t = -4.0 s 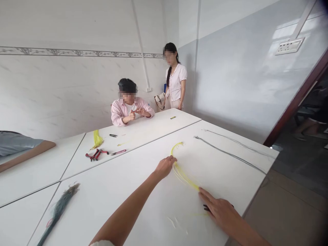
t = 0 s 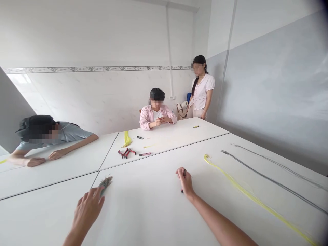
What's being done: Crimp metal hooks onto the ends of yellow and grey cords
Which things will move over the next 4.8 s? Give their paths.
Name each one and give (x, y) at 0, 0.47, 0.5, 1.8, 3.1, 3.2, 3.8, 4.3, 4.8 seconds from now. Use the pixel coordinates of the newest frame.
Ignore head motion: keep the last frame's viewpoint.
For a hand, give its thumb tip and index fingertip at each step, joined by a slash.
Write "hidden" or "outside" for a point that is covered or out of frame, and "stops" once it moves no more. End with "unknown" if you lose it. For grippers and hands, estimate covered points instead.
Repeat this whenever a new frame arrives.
left hand: (102, 194)/(104, 188) (95, 200)/(96, 195) (95, 200)/(96, 195) (105, 182)/(100, 185) (105, 178)/(105, 178) (106, 178)/(106, 178) (104, 179)/(105, 178) stops

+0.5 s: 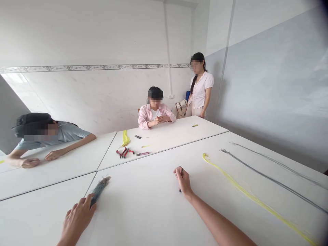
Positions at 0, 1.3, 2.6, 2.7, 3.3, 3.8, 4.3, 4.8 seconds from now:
left hand: (92, 201)/(93, 196) (103, 183)/(97, 186) (102, 179)/(103, 179) (103, 178)/(103, 178) (101, 179)/(102, 178) (101, 181)/(102, 180) (102, 181)/(103, 180) (105, 178)/(106, 177)

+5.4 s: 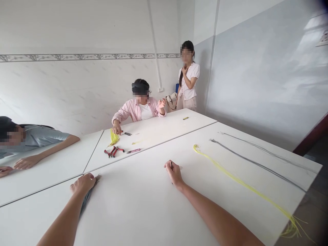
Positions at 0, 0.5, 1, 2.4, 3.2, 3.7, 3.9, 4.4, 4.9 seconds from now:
bundle of yellow cords: (237, 180) (237, 180) (237, 180) (240, 188) (249, 197) (253, 201) (253, 202) (252, 211) (246, 209)
red-handled pliers: (172, 172) (178, 169) (207, 167) (192, 187) stops
left hand: (94, 181)/(93, 179) (94, 177)/(92, 179) (93, 174)/(94, 174) (131, 192)/(136, 186) (234, 197)/(230, 179) (235, 196)/(233, 181) (237, 192)/(244, 210) (246, 187)/(243, 187) (245, 197)/(240, 195)
right hand: (167, 163)/(166, 169) (177, 158)/(174, 163) (205, 156)/(205, 156) (235, 178)/(234, 183) (281, 204)/(292, 207) (272, 223)/(293, 244) (267, 208)/(280, 227) (253, 232)/(246, 239) (261, 199)/(260, 204)

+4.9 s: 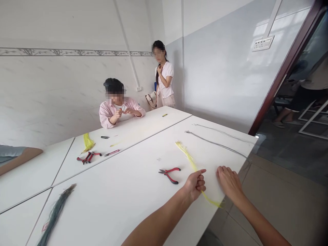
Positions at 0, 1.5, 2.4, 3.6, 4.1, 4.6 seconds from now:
bundle of yellow cords: (197, 176) (174, 188) hidden hidden hidden hidden
left hand: (205, 172)/(203, 171) (182, 170)/(180, 176) (64, 198)/(85, 189) unknown
right hand: (219, 171)/(219, 175) (186, 144)/(185, 146) outside unknown

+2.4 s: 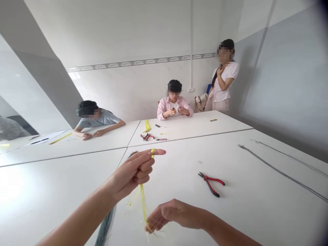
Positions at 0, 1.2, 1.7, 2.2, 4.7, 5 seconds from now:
bundle of yellow cords: (142, 188) hidden hidden (17, 212) stops

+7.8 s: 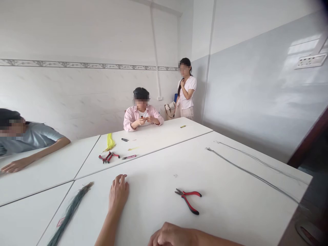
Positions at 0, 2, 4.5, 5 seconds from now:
left hand: (125, 182)/(128, 176) (35, 218)/(21, 215) unknown
right hand: (157, 243)/outside outside unknown

